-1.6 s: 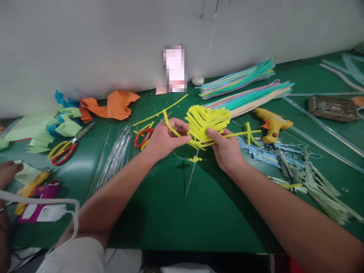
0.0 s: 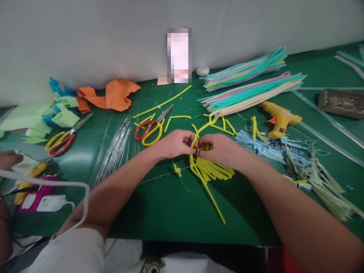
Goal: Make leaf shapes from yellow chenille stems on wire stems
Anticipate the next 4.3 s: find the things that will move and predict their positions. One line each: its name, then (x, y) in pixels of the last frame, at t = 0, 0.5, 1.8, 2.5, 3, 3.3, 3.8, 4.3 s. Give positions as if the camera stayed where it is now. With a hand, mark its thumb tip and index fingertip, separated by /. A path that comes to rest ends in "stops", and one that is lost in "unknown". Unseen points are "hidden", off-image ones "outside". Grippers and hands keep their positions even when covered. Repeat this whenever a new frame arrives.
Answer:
left hand: (196, 154)/(195, 149) (195, 152)/(194, 148) (195, 153)/(194, 147) (195, 149)/(197, 147) (195, 146)/(201, 145) (197, 144)/(201, 142) (198, 147)/(199, 144) (192, 155)/(205, 147)
right hand: (198, 154)/(196, 150) (200, 150)/(198, 152) (198, 152)/(197, 149) (197, 150)/(197, 145) (196, 149)/(210, 147) (198, 146)/(201, 146) (198, 149)/(201, 146) (199, 150)/(203, 148)

